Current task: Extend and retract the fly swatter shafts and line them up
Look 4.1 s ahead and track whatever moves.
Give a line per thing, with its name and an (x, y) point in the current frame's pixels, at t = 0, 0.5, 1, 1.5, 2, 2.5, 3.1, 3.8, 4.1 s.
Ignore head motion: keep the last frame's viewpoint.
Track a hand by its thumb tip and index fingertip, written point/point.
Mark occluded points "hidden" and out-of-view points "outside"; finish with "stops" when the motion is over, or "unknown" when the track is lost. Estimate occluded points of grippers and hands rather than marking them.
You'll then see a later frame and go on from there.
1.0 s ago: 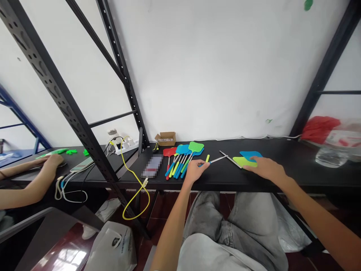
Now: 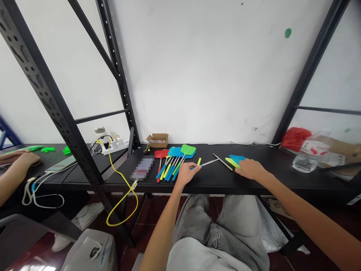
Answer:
yellow fly swatter head: (232, 162) (240, 158) (237, 148) (232, 154) (230, 154) (230, 153) (229, 151) (230, 154) (231, 154)
right hand: (237, 167)/(242, 169) (245, 161)/(248, 166) (245, 154)/(245, 155) (226, 157)/(226, 160) (227, 158)/(226, 162) (227, 156)/(226, 162) (227, 155)/(225, 163) (226, 157)/(229, 164) (228, 155)/(228, 164)

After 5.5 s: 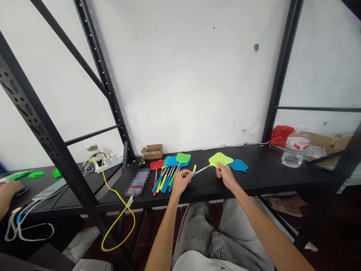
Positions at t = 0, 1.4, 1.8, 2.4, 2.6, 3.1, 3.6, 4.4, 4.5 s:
yellow fly swatter head: (221, 160) (216, 158) (217, 159) (195, 152) (178, 153) (173, 158) stops
metal shaft with blue grip: (198, 172) (194, 172) (195, 172) (187, 164) (172, 165) (168, 173) stops
telescopic metal shaft: hidden (224, 170) (224, 170) (218, 163) (218, 163) (219, 163) (219, 164) (214, 166) (214, 166)
left hand: (193, 173)/(193, 176) (192, 172)/(192, 176) (194, 172)/(194, 175) (185, 171)/(186, 168) (172, 172)/(173, 168) (189, 170)/(185, 163) (201, 175)/(197, 169) stops

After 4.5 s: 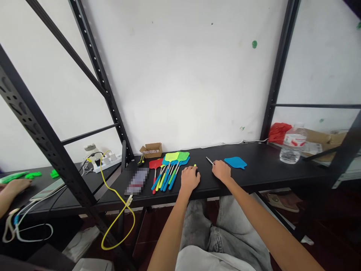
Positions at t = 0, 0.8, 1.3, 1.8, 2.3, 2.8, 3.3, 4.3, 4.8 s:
right hand: (214, 165)/(213, 165) (216, 159)/(216, 160) (218, 157)/(214, 158) (216, 158)/(214, 160) (212, 160)/(211, 162) (219, 156)/(216, 159) (221, 158)/(221, 161) unknown

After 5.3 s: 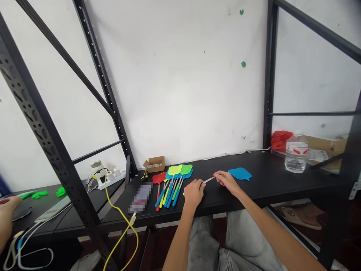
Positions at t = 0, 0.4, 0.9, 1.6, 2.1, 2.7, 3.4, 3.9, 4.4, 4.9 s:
blue fly swatter head: (240, 173) (240, 173) (240, 173) (240, 173) (236, 172) (228, 175) (221, 168) (215, 163) (215, 163) (212, 162)
right hand: (214, 175)/(213, 177) (212, 180)/(212, 183) (211, 181)/(212, 185) (217, 172)/(213, 175) (237, 176)/(244, 172) (231, 185)/(229, 180) unknown

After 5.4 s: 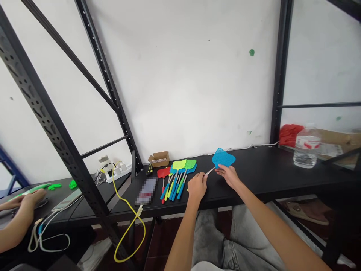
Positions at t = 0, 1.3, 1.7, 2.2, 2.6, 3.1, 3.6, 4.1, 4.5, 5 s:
yellow fly swatter head: (179, 164) (179, 164) (179, 164) (179, 164) (179, 164) (179, 164) (183, 163) (202, 162) (202, 162) (201, 165)
metal shaft with blue grip: (175, 180) (175, 180) (175, 180) (175, 180) (175, 180) hidden hidden hidden hidden (201, 178)
blue fly swatter head: (223, 158) (222, 157) (219, 154) (212, 150) (217, 154) (185, 166) (192, 163) (215, 163) (224, 163) (212, 160)
telescopic metal shaft: (209, 172) (208, 172) (206, 170) (202, 167) (205, 170) (178, 176) hidden hidden hidden (220, 175)
yellow handle grip: (188, 190) hidden hidden hidden hidden hidden hidden (199, 182) (207, 180) (234, 184)
green fly swatter: (187, 170) (187, 170) (187, 170) (187, 170) (187, 170) (187, 170) (189, 173) (207, 167) (210, 166) (208, 170)
red fly swatter: (164, 178) (164, 178) (164, 178) (164, 178) (164, 178) (164, 178) (164, 178) (176, 175) stops
blue fly swatter: (192, 169) (192, 169) (192, 169) (192, 169) (192, 169) (192, 169) (201, 169) (209, 169) (216, 168) (217, 167)
yellow fly swatter: (168, 190) (168, 190) (168, 190) (168, 190) (168, 190) (172, 182) (177, 174) (183, 177) (185, 177) (182, 184)
fly swatter with yellow grip: (170, 190) (170, 190) (170, 190) (170, 190) (170, 190) hidden hidden hidden hidden (188, 186)
light blue fly swatter: hidden hidden hidden hidden hidden hidden (180, 169) (193, 167) stops
left hand: (206, 176)/(206, 177) (206, 176)/(205, 178) (204, 175)/(204, 176) (200, 173)/(202, 177) (204, 176)/(204, 173) (176, 176)/(177, 177) (191, 186)/(184, 174) (193, 185)/(188, 178) (199, 183)/(195, 175) (217, 193)/(210, 180)
right hand: (217, 165)/(219, 166) (216, 165)/(216, 167) (213, 163)/(212, 165) (208, 159)/(206, 161) (215, 155)/(216, 157) (214, 166)/(213, 168) (193, 178)/(191, 171) (209, 176)/(202, 171) (212, 173)/(210, 167) (223, 173)/(215, 166)

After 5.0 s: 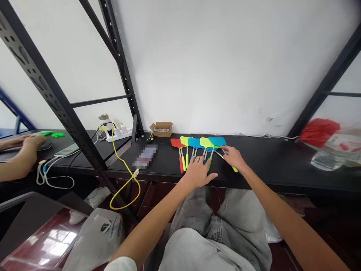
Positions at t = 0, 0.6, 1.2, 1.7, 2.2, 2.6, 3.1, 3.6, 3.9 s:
yellow fly swatter head: (206, 142) (191, 139) (196, 139) stops
metal shaft with blue grip: (204, 156) (193, 155) (198, 153) (192, 151) stops
blue fly swatter head: (218, 141) (231, 145) (240, 145) stops
yellow handle grip: (234, 169) (239, 171) (243, 174) hidden hidden hidden hidden hidden hidden
green fly swatter: (213, 150) (199, 144) (207, 147) stops
red fly swatter: (179, 148) (179, 148) (179, 148) (179, 148) (165, 147) stops
yellow fly swatter: (183, 158) (183, 158) (183, 158) (178, 150) (171, 154) stops
fly swatter with yellow grip: (187, 161) (185, 161) (185, 161) (182, 158) (179, 155) (177, 153) (176, 161) stops
light blue fly swatter: (193, 142) (183, 141) (185, 140) (180, 140) (176, 139) (183, 141) stops
left hand: (217, 174)/(211, 159) (217, 162)/(206, 154) (217, 163)/(211, 154) (199, 160)/(191, 150) (191, 158)/(184, 151) (202, 164)/(194, 153) (210, 164)/(202, 154) (210, 164)/(200, 152) (185, 156)/(177, 149)
right hand: (226, 156)/(219, 147) (226, 158)/(224, 155) (228, 156)/(230, 152) (222, 158)/(221, 151) stops

